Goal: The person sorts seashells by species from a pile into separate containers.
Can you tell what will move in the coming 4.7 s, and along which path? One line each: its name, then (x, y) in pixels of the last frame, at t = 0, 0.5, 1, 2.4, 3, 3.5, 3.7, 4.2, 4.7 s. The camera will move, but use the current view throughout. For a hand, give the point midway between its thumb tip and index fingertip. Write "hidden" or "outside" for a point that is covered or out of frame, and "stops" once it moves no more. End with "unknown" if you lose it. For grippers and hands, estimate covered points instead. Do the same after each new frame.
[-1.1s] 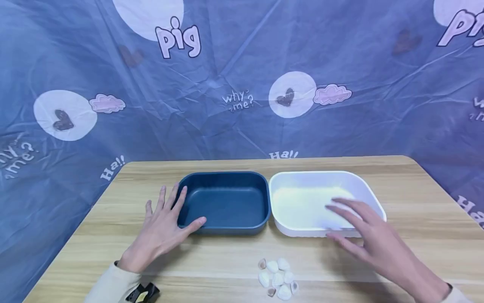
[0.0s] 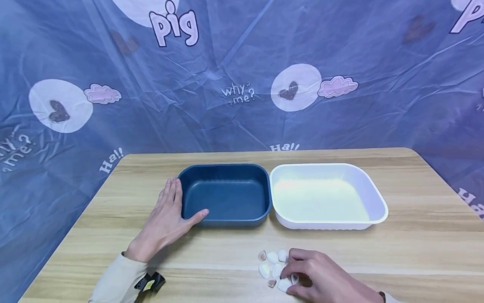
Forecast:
white seashell: (284, 284) (286, 289) (280, 302) (261, 248) (228, 201) (219, 201) stops
right hand: (288, 291) (289, 294) outside (267, 251) (233, 203) (224, 202) stops

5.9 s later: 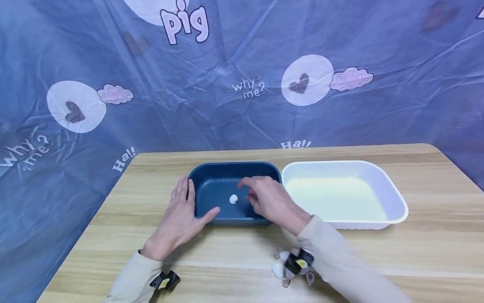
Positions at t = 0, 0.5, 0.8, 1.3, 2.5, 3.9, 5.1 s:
white seashell: (278, 270) (278, 270) (278, 270) (278, 270) (274, 272) (244, 198) (241, 198)
right hand: (247, 195) (286, 241) (284, 263) (282, 272) (278, 276) (248, 201) (247, 204)

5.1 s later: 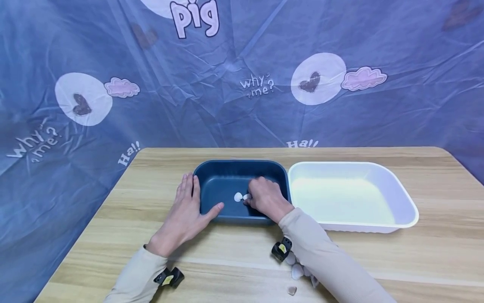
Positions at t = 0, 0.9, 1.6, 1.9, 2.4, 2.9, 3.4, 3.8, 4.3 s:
right hand: (253, 204) (253, 197) (306, 247) (310, 259) (307, 256) (307, 256) (308, 260) (309, 258) (304, 258)

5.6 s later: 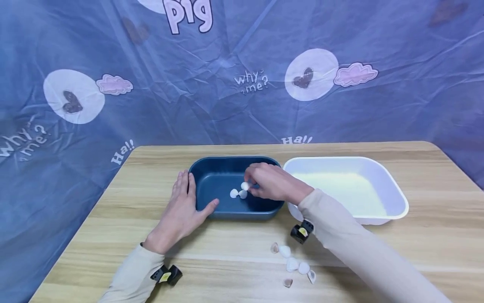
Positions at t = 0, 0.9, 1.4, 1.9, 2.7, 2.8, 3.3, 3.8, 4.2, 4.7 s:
right hand: (253, 187) (244, 185) (247, 184) (249, 186) (257, 180) (266, 188) (301, 255) (306, 265) (307, 258) (308, 265)

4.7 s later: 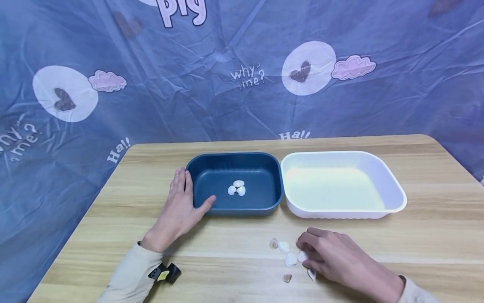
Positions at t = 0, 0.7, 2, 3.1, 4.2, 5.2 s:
white seashell: (302, 257) (302, 255) (264, 215) (252, 186) stops
right hand: (306, 261) (308, 260) (269, 219) (260, 187) (284, 228) (294, 254)

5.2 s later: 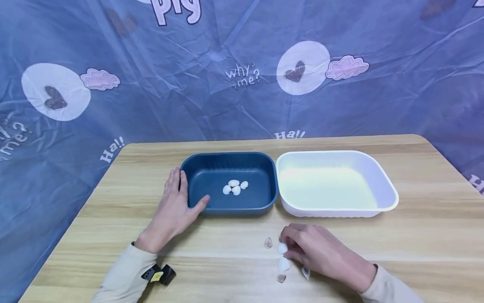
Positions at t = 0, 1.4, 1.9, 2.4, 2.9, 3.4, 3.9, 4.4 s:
white seashell: (282, 247) (282, 245) (283, 244) (279, 243) (274, 229) (260, 210) (233, 186) (223, 179)
right hand: (288, 253) (288, 251) (287, 249) (285, 248) (279, 233) (266, 212) (237, 189) (229, 177)

